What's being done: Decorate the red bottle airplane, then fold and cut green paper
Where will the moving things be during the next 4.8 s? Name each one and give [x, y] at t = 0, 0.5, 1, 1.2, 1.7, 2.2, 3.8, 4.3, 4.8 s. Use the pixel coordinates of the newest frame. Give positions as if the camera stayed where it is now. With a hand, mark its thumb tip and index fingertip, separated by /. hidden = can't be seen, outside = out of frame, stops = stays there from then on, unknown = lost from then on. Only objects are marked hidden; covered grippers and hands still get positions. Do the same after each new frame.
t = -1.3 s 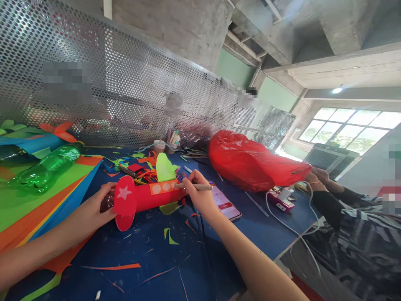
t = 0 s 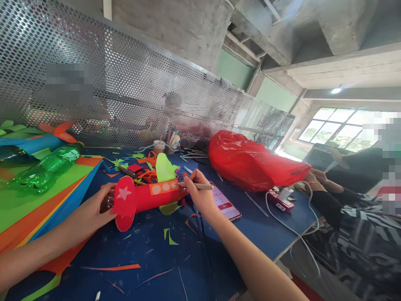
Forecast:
white marker pen: [196, 186] [195, 186] [195, 186] [195, 186] [194, 186] [194, 187] [195, 187] [210, 182] [207, 182]
left hand: [121, 202]/[121, 188] [121, 202]/[120, 186] [119, 203]/[119, 188] [120, 204]/[120, 187] [121, 203]/[120, 188] [120, 202]/[119, 186] [120, 203]/[121, 188] [120, 200]/[123, 186] [126, 213]/[126, 185]
right hand: [185, 177]/[190, 184] [185, 177]/[190, 184] [184, 177]/[190, 184] [184, 176]/[190, 184] [183, 177]/[190, 184] [183, 177]/[190, 185] [184, 177]/[190, 185] [200, 167]/[205, 173] [198, 166]/[202, 171]

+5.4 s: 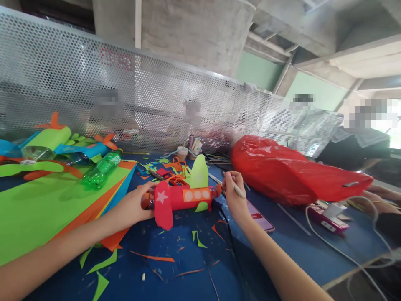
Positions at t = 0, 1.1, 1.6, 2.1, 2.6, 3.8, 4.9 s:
red bottle airplane: [180, 197] [169, 166] [168, 165] [174, 173] [174, 174] [140, 153] [140, 152]
white marker pen: [234, 186] [171, 229] [169, 233] [186, 220] [188, 220] [184, 220] [194, 206]
orange paper strip: [119, 234] [137, 222] [137, 228] [158, 237] stops
left hand: [160, 211]/[161, 187] [155, 180]/[151, 184] [154, 178]/[149, 187] [158, 184]/[151, 176] [155, 181]/[150, 171] [133, 150]/[128, 146] [167, 201]/[160, 198]
right hand: [226, 172]/[226, 176] [158, 234]/[160, 223] [154, 236]/[157, 225] [173, 212]/[174, 212] [176, 213]/[177, 212] [174, 215]/[175, 216] [178, 198]/[187, 203]

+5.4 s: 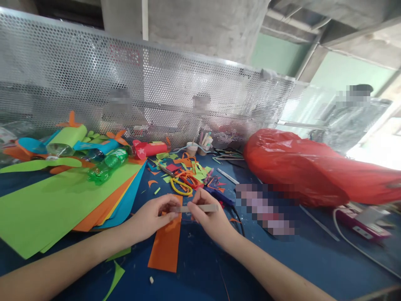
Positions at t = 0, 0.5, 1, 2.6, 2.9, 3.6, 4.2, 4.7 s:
white marker pen: [199, 208] [195, 208] [195, 187] [198, 176] stops
green paper sheet: [63, 201] [63, 201] [63, 201] [51, 219] [102, 249] [151, 222] [153, 213] [153, 212]
left hand: [176, 215]/[180, 210] [178, 214]/[181, 217] [150, 191]/[152, 183] [119, 176]/[119, 180] unknown
right hand: [186, 202]/[195, 207] [184, 199]/[193, 204] [200, 189]/[190, 184] [176, 202]/[167, 189] [172, 215]/[156, 192] [193, 235]/[181, 221] [191, 228]/[198, 228] [191, 229]/[195, 218]

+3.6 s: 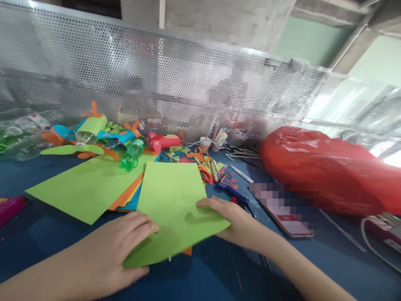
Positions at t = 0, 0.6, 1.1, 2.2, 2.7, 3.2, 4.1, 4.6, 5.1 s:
green paper sheet: [174, 207] [176, 199] [175, 199] [175, 200] stops
left hand: [144, 272]/[159, 232] [148, 225]/[150, 202] [147, 220]/[151, 208] [144, 226]/[149, 228] [142, 224]/[145, 225] [140, 220]/[145, 221] [140, 222]/[145, 227] [135, 225]/[169, 233] [134, 225]/[169, 234]
right hand: [208, 225]/[196, 211] [206, 219]/[213, 220] [206, 220]/[210, 210] [206, 224]/[207, 220] [207, 226]/[207, 221] [213, 222]/[210, 222] [215, 227]/[211, 229] [213, 228]/[194, 227] [196, 245]/[174, 237]

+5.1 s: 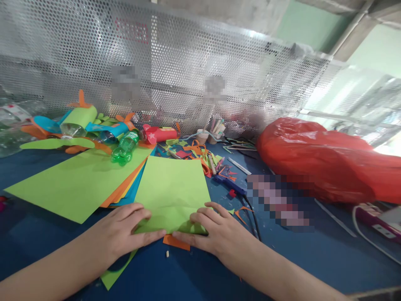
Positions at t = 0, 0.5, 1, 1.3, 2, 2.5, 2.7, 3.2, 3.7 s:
green paper sheet: [172, 196] [172, 197] [173, 197] [173, 197] [172, 197] [175, 197] [175, 196] [191, 165] [191, 175]
left hand: [129, 222]/[167, 229] [128, 227]/[164, 233] [127, 238]/[154, 240] [130, 235]/[139, 245] unknown
right hand: [195, 239]/[171, 233] [198, 235]/[176, 231] [224, 230]/[199, 235] [234, 230]/[213, 236] [228, 221]/[214, 229] [179, 237]/[174, 208] [183, 229]/[183, 209] [218, 159]/[220, 155] unknown

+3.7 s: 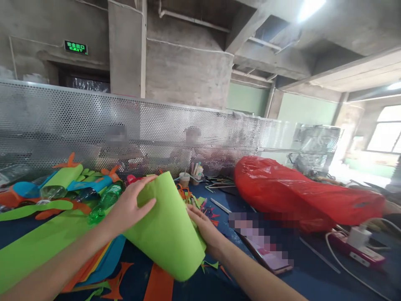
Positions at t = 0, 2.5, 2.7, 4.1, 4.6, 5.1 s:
green paper sheet: [166, 227] [144, 242] [142, 239] [148, 210] [136, 196] [139, 194]

